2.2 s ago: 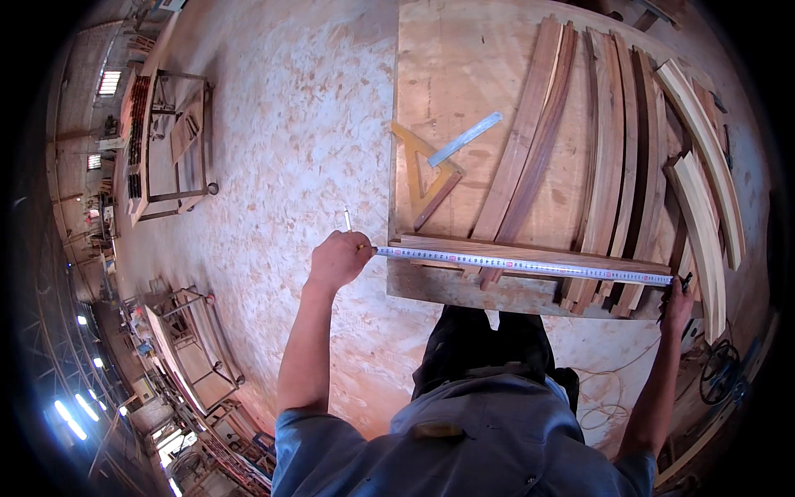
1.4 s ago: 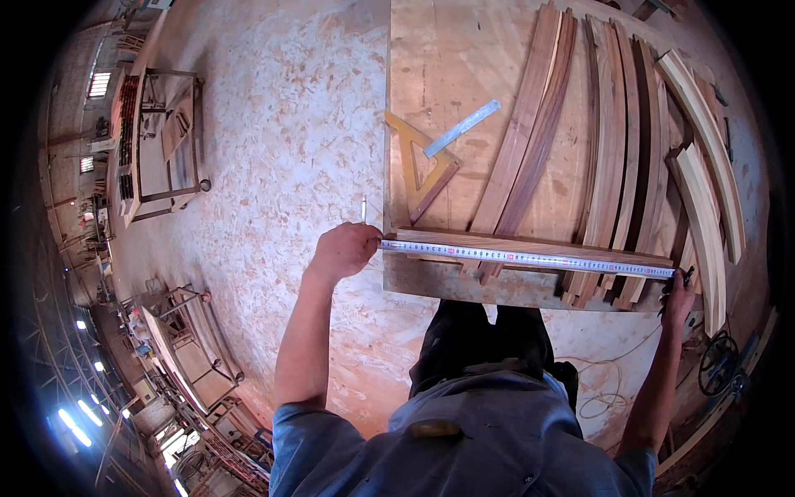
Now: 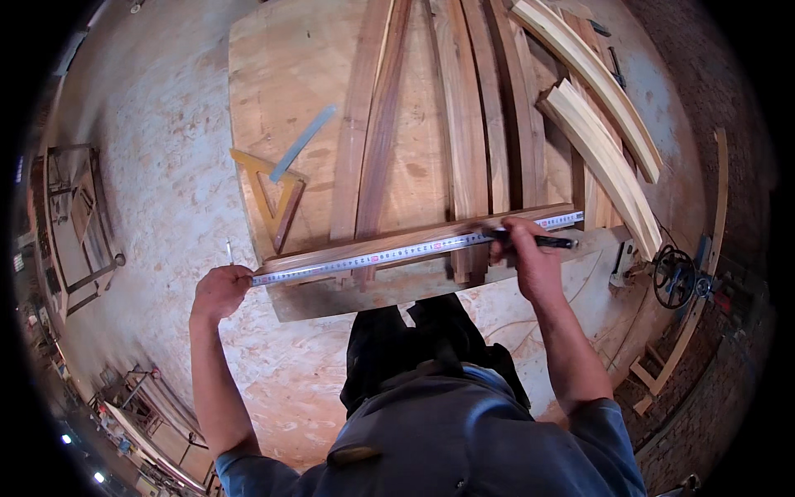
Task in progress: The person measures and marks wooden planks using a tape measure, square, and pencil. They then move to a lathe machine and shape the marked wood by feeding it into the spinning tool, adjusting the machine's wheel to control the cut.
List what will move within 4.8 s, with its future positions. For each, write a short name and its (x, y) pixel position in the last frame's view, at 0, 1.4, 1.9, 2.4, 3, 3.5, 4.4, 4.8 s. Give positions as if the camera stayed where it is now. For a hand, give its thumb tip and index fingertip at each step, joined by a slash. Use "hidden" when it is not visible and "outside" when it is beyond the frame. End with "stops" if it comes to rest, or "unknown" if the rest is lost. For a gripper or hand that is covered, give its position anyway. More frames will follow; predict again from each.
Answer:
yellow tape measure: (404, 252) (405, 252) (405, 252) (404, 253) (402, 272) (402, 284) (456, 322) (500, 292)
black pen: (537, 240) (485, 237) (481, 238) (481, 238) (481, 239) (513, 237) (565, 243) (526, 219)
white cigarette: (230, 253) (227, 253) (227, 254) (226, 253) (235, 284) hidden hidden hidden
left hand: (247, 281)/(250, 281) (244, 282)/(246, 282) (245, 281)/(248, 282) (243, 282)/(245, 283) (254, 310)/(258, 311) (274, 323)/(276, 323) (430, 310)/(434, 300) (472, 283)/(475, 274)
right hand: (512, 225)/(501, 226) (449, 239)/(455, 239) (446, 243)/(451, 239) (446, 243)/(450, 238) (445, 244)/(450, 240) (487, 229)/(478, 238) (541, 242)/(534, 240) (505, 223)/(499, 213)

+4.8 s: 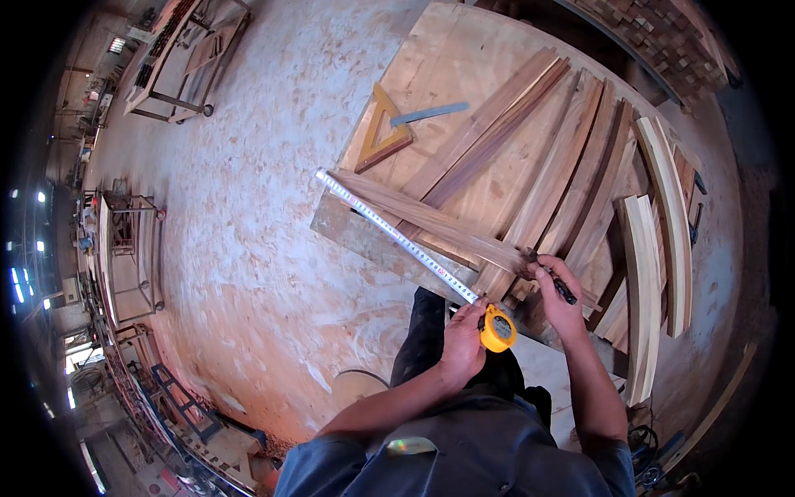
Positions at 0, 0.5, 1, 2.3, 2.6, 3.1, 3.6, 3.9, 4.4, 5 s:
yellow tape measure: (497, 329) (505, 322) (517, 304) (532, 270) (534, 270) (437, 323) (366, 243) (416, 100) (443, 77) (443, 77)
curved brown plank with pale streak: (462, 236) (462, 236) (462, 236) (469, 237) (474, 238) (472, 253) stops
black pen: (555, 281) (556, 283) (562, 278) (566, 274) (567, 272) (492, 335) (549, 309) (508, 342) (498, 358) (508, 351)
yellow triangular square: (381, 130) (381, 130) (381, 130) (381, 130) (381, 130) (381, 130) (381, 130) (381, 130) (396, 116) (368, 111)
white cigarette: hidden hidden hidden (471, 289) (473, 288) (439, 190) (399, 97) (378, 54) (379, 99) (342, 112)
left hand: (480, 305)/(488, 301) (488, 298)/(496, 294) (497, 279)/(503, 278) (505, 262)/(507, 270) (508, 262)/(507, 270) (422, 285)/(423, 288) (363, 191)/(374, 194) (428, 68)/(405, 58) (405, 132)/(395, 117) (351, 149)/(346, 140)
right hand: (538, 272)/(537, 263) (539, 273)/(539, 261) (542, 268)/(542, 257) (547, 268)/(549, 254) (548, 270)/(550, 255) (471, 330)/(473, 307) (535, 297)/(542, 284) (499, 326)/(507, 317) (492, 342)/(502, 334) (499, 334)/(509, 326)

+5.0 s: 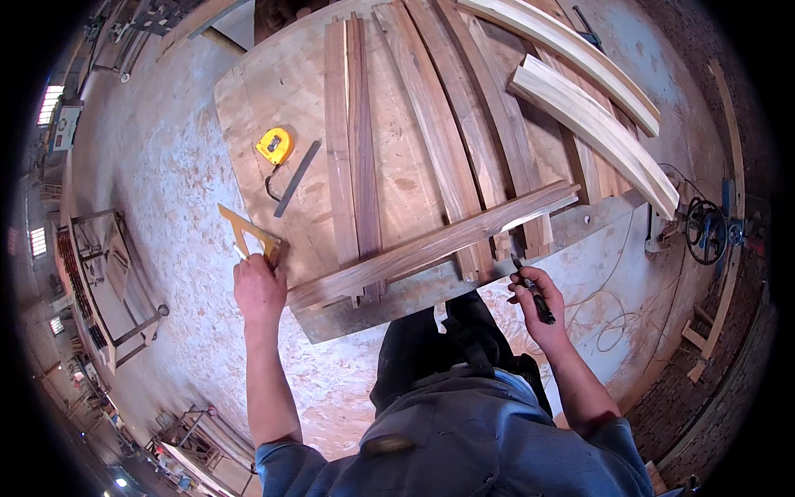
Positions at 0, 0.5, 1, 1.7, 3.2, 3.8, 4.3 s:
black pen: (535, 293) (527, 300) (516, 311) (472, 280) (462, 274) (500, 282) (499, 287)
yellow triangular square: (253, 237) (389, 241) (399, 230) (399, 229) (398, 229) (313, 231) (258, 232)
white cigarette: (240, 252) (377, 277) (387, 273) (390, 273) (393, 272) (306, 277) (248, 234)
left hand: (275, 270)/(265, 268) (385, 293)/(384, 284) (399, 280)/(396, 276) (403, 279)/(400, 272) (402, 281)/(400, 274) (344, 278)/(335, 267) (285, 232)/(274, 235)
right hand: (516, 289)/(518, 274) (509, 297)/(511, 283) (493, 302)/(493, 288) (448, 277)/(453, 263) (443, 271)/(446, 258) (478, 276)/(481, 265) (479, 283)/(481, 272)

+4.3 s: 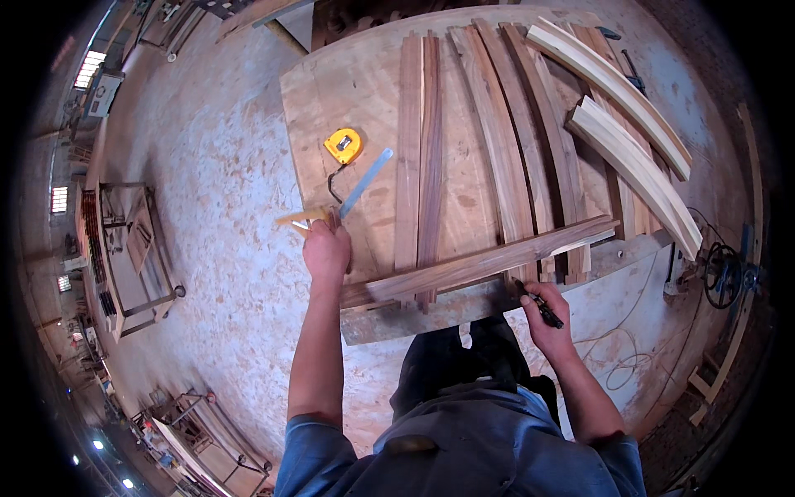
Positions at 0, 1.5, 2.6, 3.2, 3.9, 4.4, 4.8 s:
curved brown plank with pale streak: (484, 263) (487, 259) (466, 203) (448, 230) stops
black pen: (542, 307) (482, 281) (501, 215) (486, 239) (495, 259) (505, 222) (507, 219)
yellow triangular square: (313, 226) (329, 245) stops
short steel ruler: (365, 181) (433, 261) (424, 256) (457, 271) (445, 289) (466, 259) (466, 255)
white cigarette: (301, 226) (395, 244) (381, 277) (412, 275) (416, 271) stops
left hand: (339, 230)/(327, 232) (418, 276)/(416, 266) (422, 283)/(425, 278) (448, 289)/(450, 281) (398, 285)/(386, 277) (457, 273)/(456, 270) (460, 270)/(458, 263)
right hand: (524, 301)/(527, 292) (465, 274)/(461, 287) (491, 238)/(483, 219) (485, 250)/(481, 229) (490, 268)/(494, 263) (493, 233)/(489, 228) (491, 229)/(487, 229)

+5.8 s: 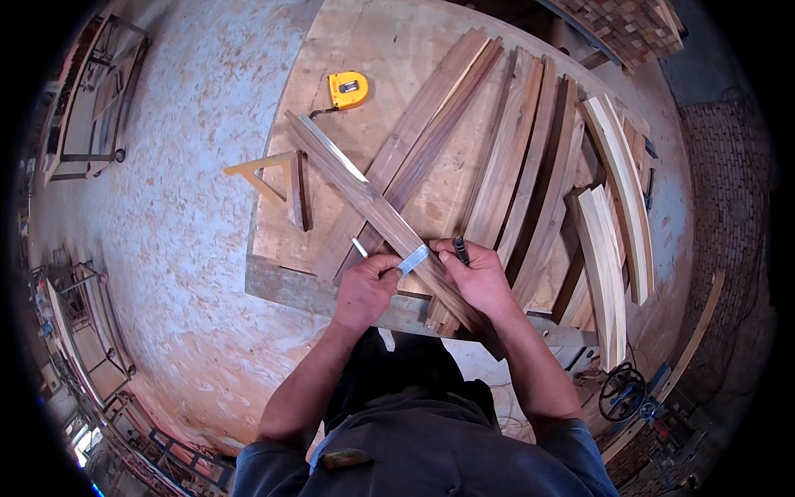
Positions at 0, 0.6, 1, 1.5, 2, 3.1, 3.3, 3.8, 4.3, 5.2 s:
black pen: (461, 251) (458, 250) (476, 240) (483, 242) (478, 262) (464, 265) (464, 266) (465, 269) (393, 294) (318, 192)
short steel ruler: (412, 260) (414, 258) (412, 260) (408, 265) (408, 265) (406, 262) (406, 262) (407, 264) (394, 267) (326, 185)
white cigarette: (360, 247) (361, 246) (359, 246) (361, 245) (362, 246) (358, 244) (358, 245) (360, 246) (332, 274) (284, 190)
left hand: (397, 271)/(400, 263) (397, 271)/(398, 262) (398, 269)/(398, 261) (396, 270)/(398, 262) (396, 272)/(401, 263) (393, 269)/(399, 261) (393, 269)/(399, 261) (395, 270)/(400, 262) (378, 289)/(382, 280) (326, 202)/(312, 181)
right hand: (442, 253)/(434, 246) (439, 255)/(430, 248) (455, 240)/(443, 245) (484, 228)/(470, 233) (443, 257)/(445, 253) (431, 262)/(434, 253) (429, 264)/(433, 253) (431, 266)/(435, 257) (380, 319)/(397, 329) (431, 298)/(450, 262)

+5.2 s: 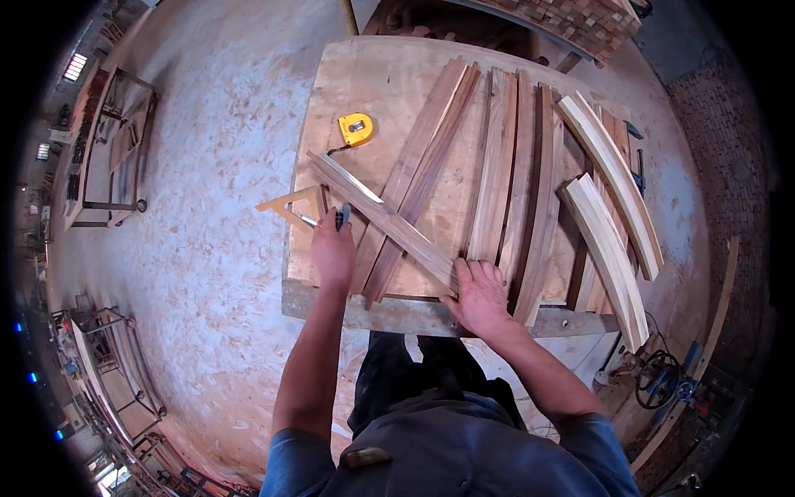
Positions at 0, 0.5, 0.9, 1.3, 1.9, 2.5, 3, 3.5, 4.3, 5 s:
curved brown plank with pale streak: (407, 237) (400, 228) (319, 244) (194, 127) (172, 64) (174, 19) outside outside outside outside
white cigarette: (309, 221) (289, 237) (185, 262) (135, 279) hidden hidden hidden (149, 5) outside outside
left hand: (347, 227)/(333, 212) (324, 242)/(315, 220) (203, 265)/(199, 251) (147, 274)/(144, 265) (125, 135)/(120, 121) (136, 60)/(140, 54) (145, 23)/(143, 20) (154, 1)/(155, 1) outside outside
right hand: (448, 299)/(460, 264) (447, 296)/(464, 280) (337, 337)/(354, 315) (187, 185)/(196, 174) (142, 102)/(145, 99) (156, 33)/(159, 36) (163, 6)/(165, 11) outside outside outside

